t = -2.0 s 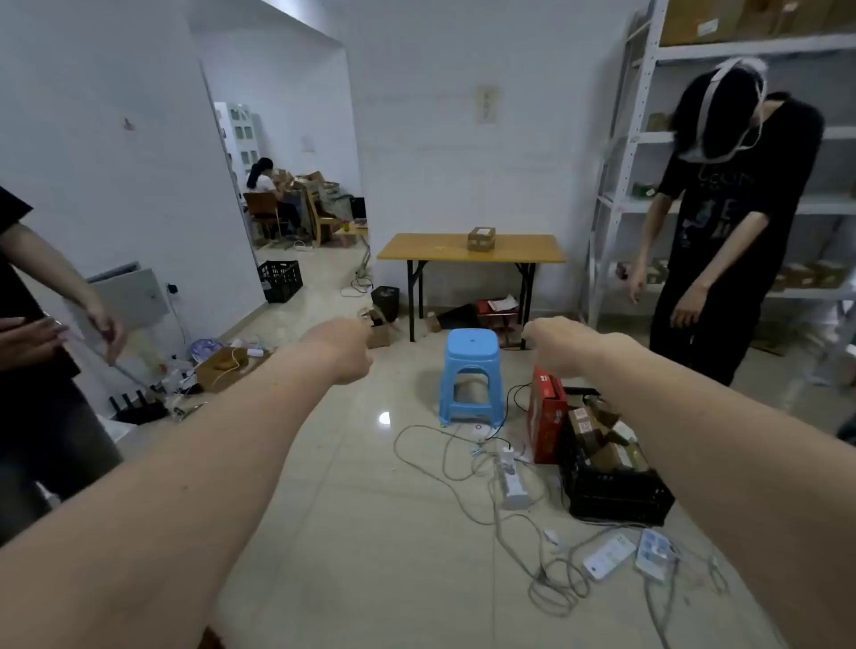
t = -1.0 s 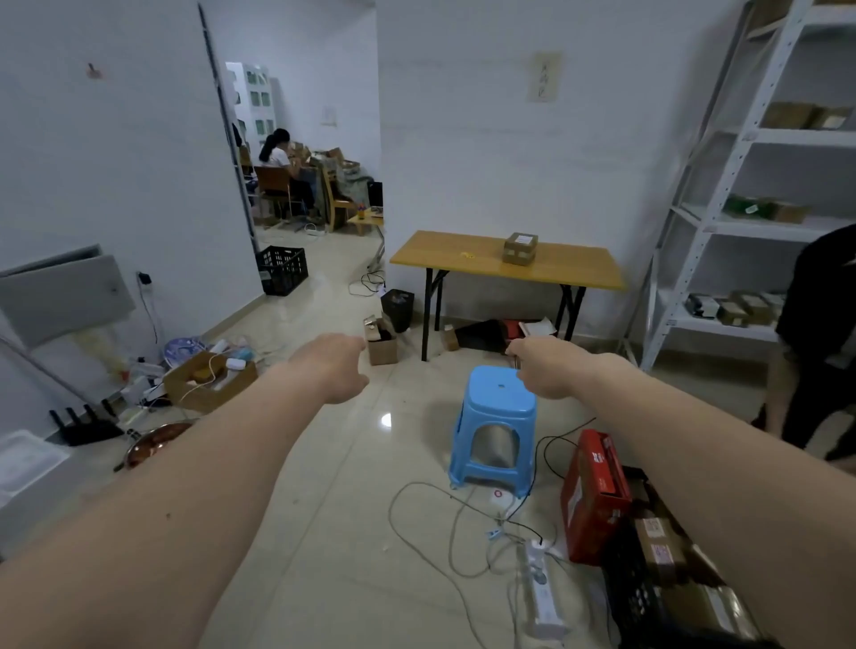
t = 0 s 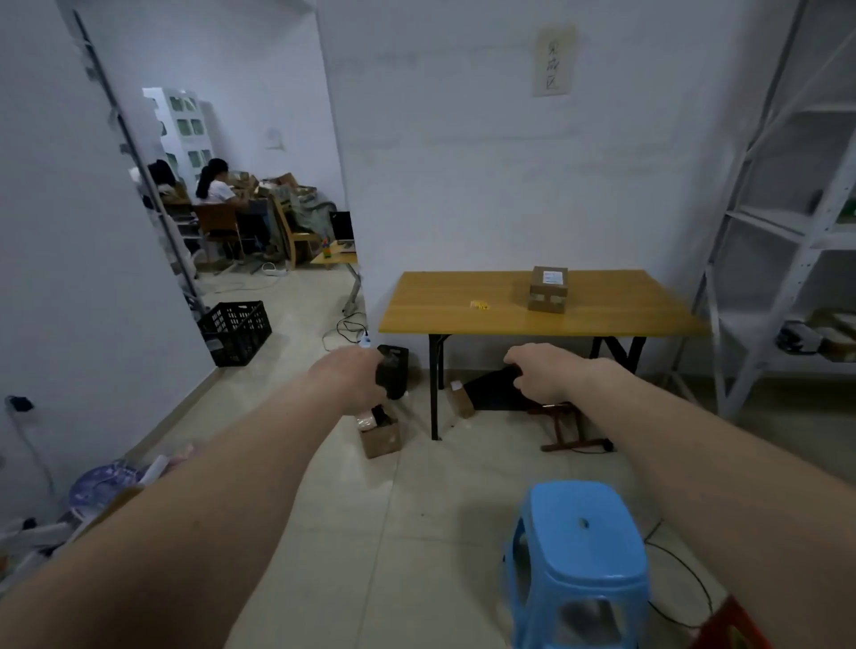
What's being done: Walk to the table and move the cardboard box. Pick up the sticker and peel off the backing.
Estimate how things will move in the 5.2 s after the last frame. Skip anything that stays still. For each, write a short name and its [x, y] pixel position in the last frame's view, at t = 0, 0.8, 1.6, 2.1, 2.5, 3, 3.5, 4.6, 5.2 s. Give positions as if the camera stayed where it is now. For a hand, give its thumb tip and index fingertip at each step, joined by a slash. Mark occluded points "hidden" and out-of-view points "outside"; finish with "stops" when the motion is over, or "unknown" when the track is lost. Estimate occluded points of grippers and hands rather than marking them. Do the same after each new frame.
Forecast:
left hand: [384, 386]/[377, 359] [377, 272]/[385, 262] [474, 245]/[476, 241] [500, 239]/[503, 237] [517, 234]/[520, 233] [539, 241]/[542, 236] [517, 275]/[523, 269] [490, 317]/[492, 310] [489, 316]/[477, 312]
right hand: [526, 376]/[509, 363] [460, 269]/[455, 257] [524, 252]/[521, 250] [545, 243]/[543, 240] [557, 237]/[552, 238] [576, 240]/[569, 236] [578, 276]/[574, 276] [520, 317]/[516, 311] [484, 312]/[485, 305]

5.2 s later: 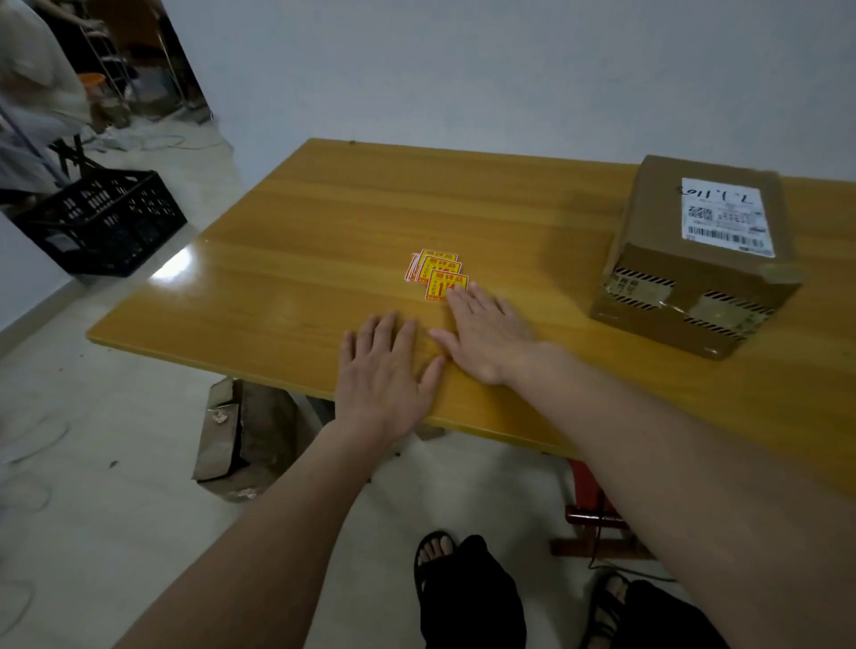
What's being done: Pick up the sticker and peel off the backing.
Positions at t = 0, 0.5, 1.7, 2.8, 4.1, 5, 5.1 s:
yellow and red fragile sticker: [445, 285] [471, 329] [652, 496] [706, 470] [677, 470] [673, 462] [669, 461]
left hand: [440, 353]/[412, 316] [443, 350]/[419, 300] [626, 470]/[608, 462] [660, 461]/[679, 449] [640, 451]/[643, 424] [663, 463]/[657, 437] [657, 467]/[647, 433]
right hand: [432, 326]/[449, 287] [474, 377]/[474, 338] [658, 482]/[654, 478] [674, 484]/[727, 482] [703, 455]/[695, 454] [674, 480]/[686, 491] [692, 463]/[685, 445]

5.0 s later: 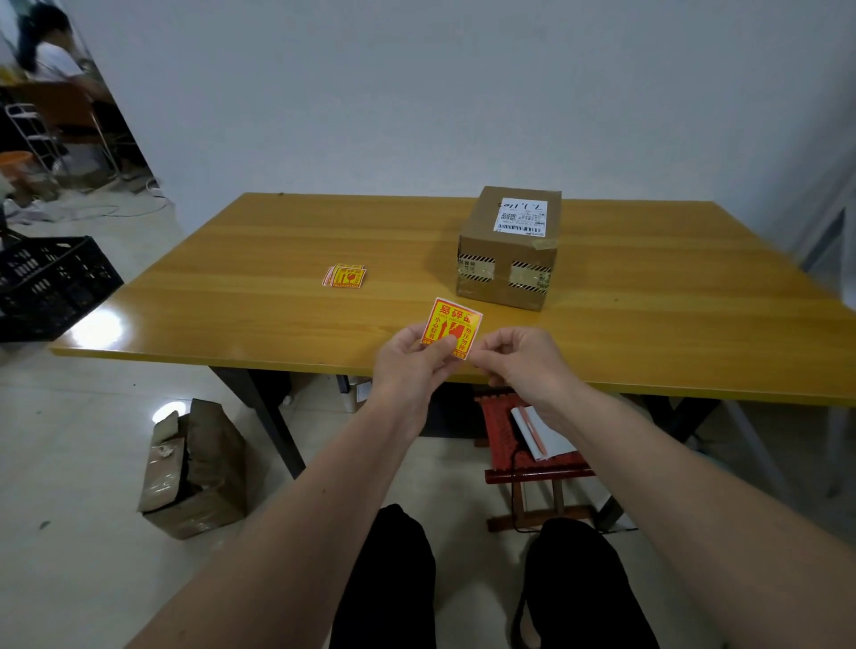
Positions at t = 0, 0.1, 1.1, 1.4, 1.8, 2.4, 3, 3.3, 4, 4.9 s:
yellow and red fragile sticker: [451, 329] [453, 333] [454, 333] [457, 334] [460, 330] [467, 324] [454, 331] [456, 335] [474, 326] [467, 326]
left hand: [458, 341]/[454, 327] [457, 345]/[453, 329] [455, 342]/[445, 320] [454, 342]/[443, 305] [457, 360]/[452, 329] [452, 337]/[454, 335] [445, 340]/[449, 332] [450, 338]/[454, 332] [471, 336]/[468, 331] [447, 325]/[447, 325]
right hand: [468, 352]/[470, 353] [475, 339]/[474, 333] [486, 356]/[474, 341] [479, 336]/[481, 345] [472, 331]/[478, 344] [454, 338]/[460, 347] [454, 331]/[456, 340] [454, 335]/[456, 342] [462, 334]/[465, 342] [472, 342]/[471, 348]

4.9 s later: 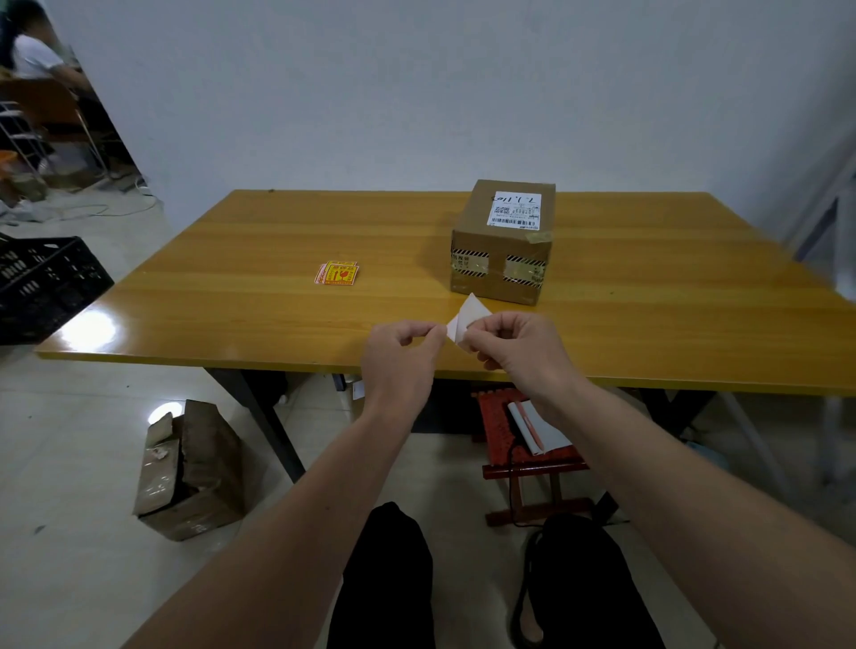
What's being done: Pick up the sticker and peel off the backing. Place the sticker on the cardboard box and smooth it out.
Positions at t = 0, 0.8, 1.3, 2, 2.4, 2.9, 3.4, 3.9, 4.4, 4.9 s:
yellow and red fragile sticker: [461, 322] [436, 315] [454, 307] [516, 306] [501, 315] [500, 313] [503, 306] [514, 284] [509, 273] [505, 263]
white sticker backing paper: [475, 314] [475, 317] [527, 331] [572, 323] [593, 320] stops
left hand: [441, 322]/[441, 321] [415, 318]/[406, 322] [435, 310]/[426, 317] [488, 299]/[486, 299] [486, 314]/[489, 325] [461, 311]/[465, 312] [488, 310]/[488, 305] [500, 287]/[496, 285] [493, 275]/[493, 270] [461, 257]/[468, 211]
right hand: [466, 339]/[465, 345] [498, 330]/[498, 337] [540, 330]/[542, 339] [558, 315]/[559, 314] [494, 338]/[508, 330] [515, 312]/[514, 317] [532, 309]/[535, 305] [523, 285]/[523, 290] [511, 273]/[516, 276] [514, 264]/[515, 263]

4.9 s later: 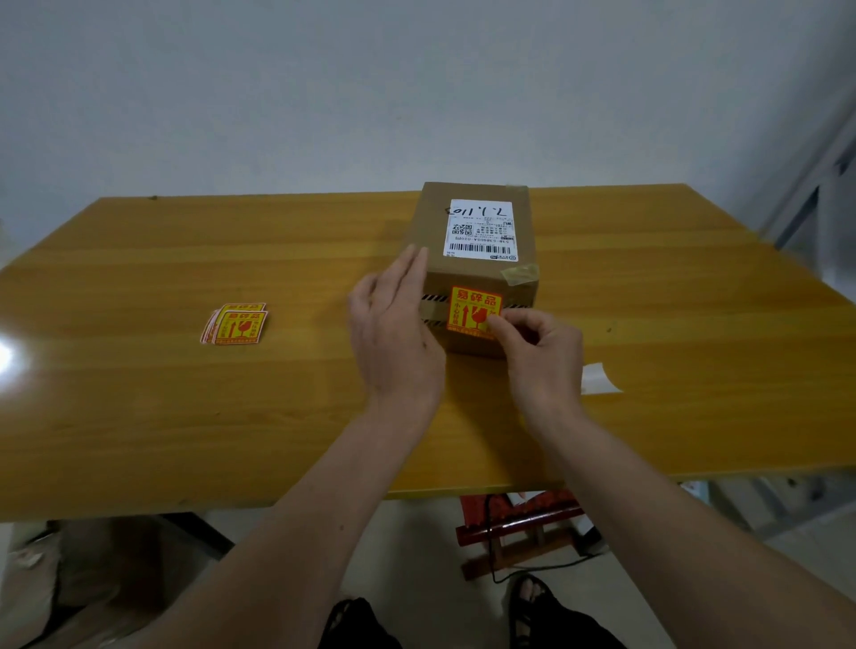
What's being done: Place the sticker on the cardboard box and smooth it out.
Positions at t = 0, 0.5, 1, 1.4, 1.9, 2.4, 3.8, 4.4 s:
left hand: [409, 309]/[414, 240] [434, 301]/[443, 248] [460, 289]/[449, 252] [464, 289]/[451, 255] [464, 290]/[449, 259] [463, 309]/[449, 259] [483, 312]/[453, 263] [472, 305]/[452, 262]
right hand: [488, 313]/[489, 311] [492, 305]/[490, 302] [492, 302]/[488, 303] [491, 301]/[488, 304] [497, 294]/[486, 311] [467, 296]/[536, 242] [494, 299]/[518, 255] [491, 297]/[517, 257]

